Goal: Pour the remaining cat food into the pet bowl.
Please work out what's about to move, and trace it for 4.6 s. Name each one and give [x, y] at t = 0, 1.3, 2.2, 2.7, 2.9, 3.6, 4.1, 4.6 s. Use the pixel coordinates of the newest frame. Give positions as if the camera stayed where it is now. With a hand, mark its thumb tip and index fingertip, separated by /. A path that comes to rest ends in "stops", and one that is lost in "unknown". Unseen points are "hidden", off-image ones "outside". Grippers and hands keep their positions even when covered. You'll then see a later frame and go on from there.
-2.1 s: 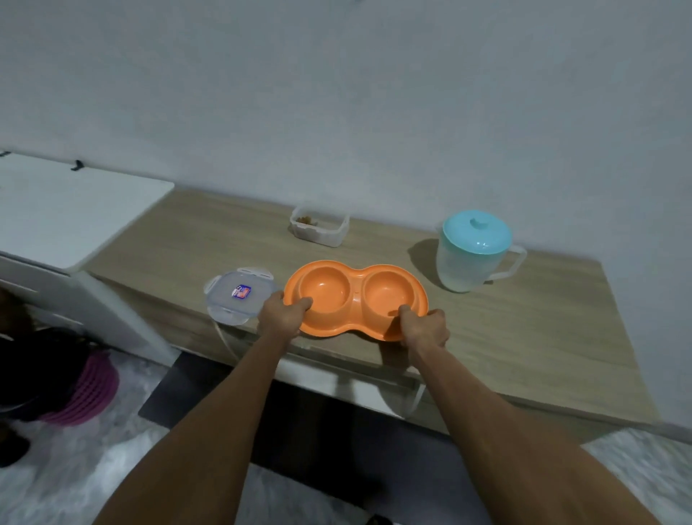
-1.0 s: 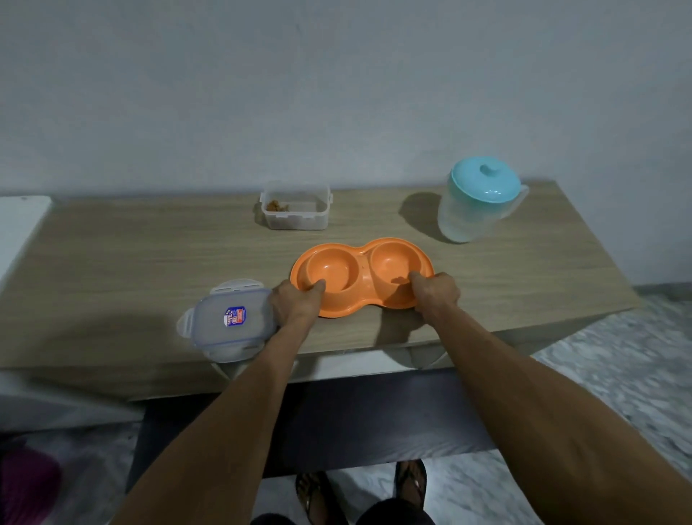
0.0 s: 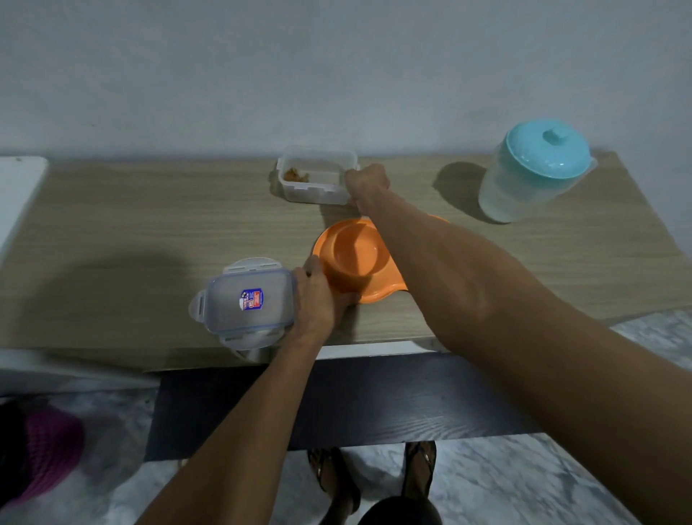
orange double pet bowl: [378, 260] [389, 263] [388, 267] [388, 268] [390, 263] [390, 258] [389, 262] [403, 260]
clear plastic food box: [318, 179] [390, 212] [371, 235] [367, 233] [365, 199] [312, 182] stops
left hand: [355, 295]/[321, 262] [360, 293]/[330, 272] [358, 293]/[330, 272] [360, 294]/[331, 273] [361, 294]/[332, 272] [346, 287]/[325, 274] [356, 293]/[329, 268] [424, 280]/[391, 245]
right hand: [346, 175]/[355, 181] [417, 235]/[429, 232] [402, 272]/[408, 265] [399, 265]/[404, 262] [387, 232]/[401, 226] [342, 183]/[349, 190] [394, 184]/[387, 190] [553, 200]/[543, 207]

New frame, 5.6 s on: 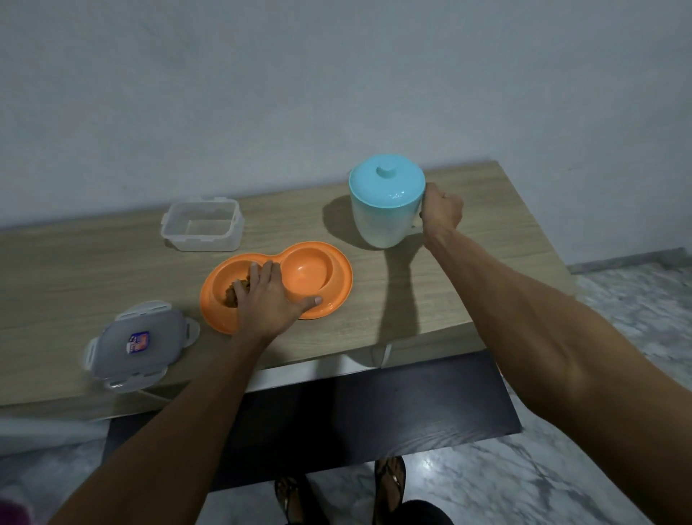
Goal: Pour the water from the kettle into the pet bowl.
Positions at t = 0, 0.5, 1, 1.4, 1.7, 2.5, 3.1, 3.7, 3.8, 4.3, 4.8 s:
plastic water pitcher with blue lid: [386, 200] [375, 231] [362, 241] [360, 242] [359, 242] [358, 239] [357, 237] [364, 229] [367, 226] [363, 197] [361, 195]
right hand: [427, 190]/[427, 204] [412, 199]/[421, 211] [391, 202]/[400, 219] [388, 202]/[395, 220] [387, 201]/[392, 220] [388, 196]/[395, 215] [387, 194]/[393, 212] [406, 194]/[410, 205] [409, 193]/[415, 203] [396, 179]/[403, 181] [400, 171]/[397, 182]

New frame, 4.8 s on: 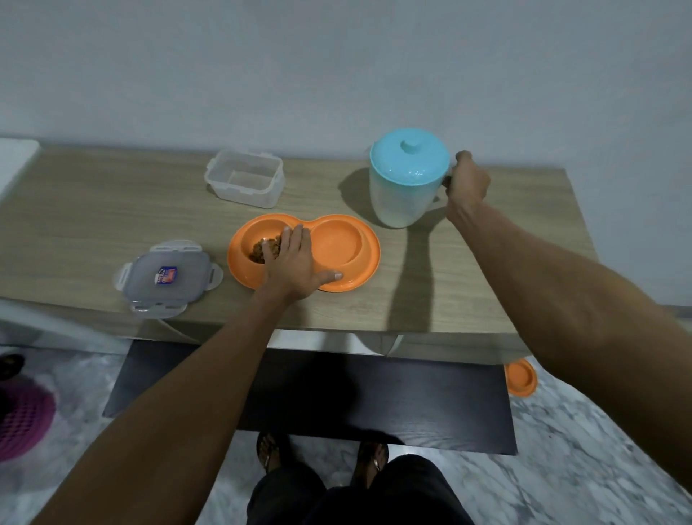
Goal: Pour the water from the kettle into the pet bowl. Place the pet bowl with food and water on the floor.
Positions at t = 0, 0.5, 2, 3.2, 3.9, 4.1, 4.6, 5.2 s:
orange double pet bowl: [304, 252] [318, 250] [391, 274] outside [628, 358] [595, 362] [550, 370] [540, 376]
left hand: [342, 271]/[304, 226] [289, 234]/[255, 214] [318, 266]/[307, 268] outside [686, 353]/[675, 359] [636, 359]/[629, 364] [570, 371]/[558, 373] [557, 378]/[545, 377]
right hand: [455, 159]/[449, 170] [460, 197]/[445, 207] [438, 292]/[449, 308] outside outside outside [631, 386]/[634, 386] [611, 389]/[615, 390]

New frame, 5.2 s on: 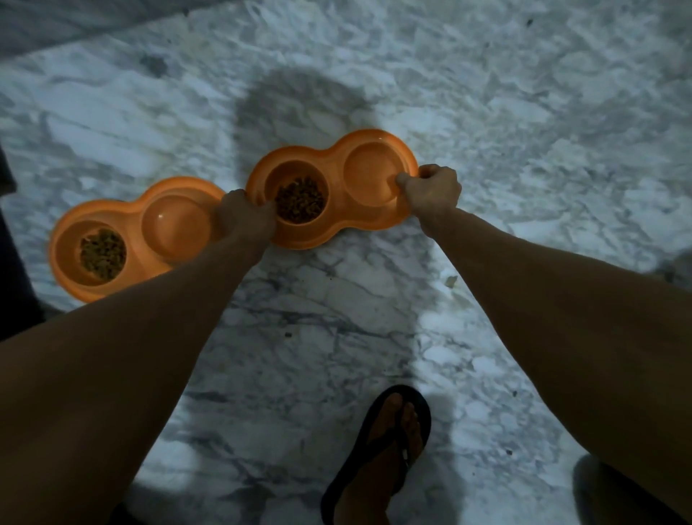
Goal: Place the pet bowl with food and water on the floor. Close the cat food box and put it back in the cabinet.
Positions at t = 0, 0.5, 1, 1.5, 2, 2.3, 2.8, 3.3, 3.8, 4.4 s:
orange double pet bowl: [332, 188] [336, 194] [338, 208] [338, 208] [338, 208] hidden hidden hidden hidden hidden
left hand: [272, 199]/[257, 206] [282, 203]/[249, 200] [63, 43]/[30, 106] unknown
right hand: [396, 174]/[411, 172] [400, 185]/[419, 176] [343, 16]/[369, 33] unknown

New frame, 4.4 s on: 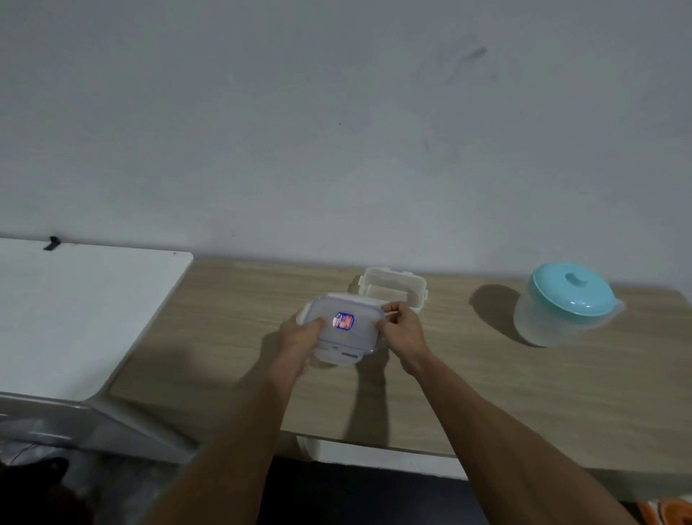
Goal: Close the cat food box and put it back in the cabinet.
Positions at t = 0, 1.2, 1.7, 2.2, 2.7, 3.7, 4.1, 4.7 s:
clear plastic food box: [394, 289] [394, 289] [384, 302] [385, 302] [391, 299] [391, 299] [393, 299] [390, 347]
clear clip-on box lid with label: [343, 325] [392, 289] [388, 290] [389, 289] [393, 289] [394, 288] [397, 287] [394, 329]
left hand: [324, 321]/[315, 326] [363, 287]/[357, 286] [363, 286]/[357, 286] [364, 285]/[351, 280] [364, 285]/[354, 276] [362, 287]/[364, 292] [363, 287]/[366, 292] [352, 343]/[357, 347]
right hand: [378, 325]/[380, 317] [426, 286]/[425, 276] [384, 321]/[390, 263] [380, 318]/[399, 261] [411, 293]/[428, 299] [408, 289]/[403, 275] [403, 288]/[422, 296] [408, 336]/[425, 350]

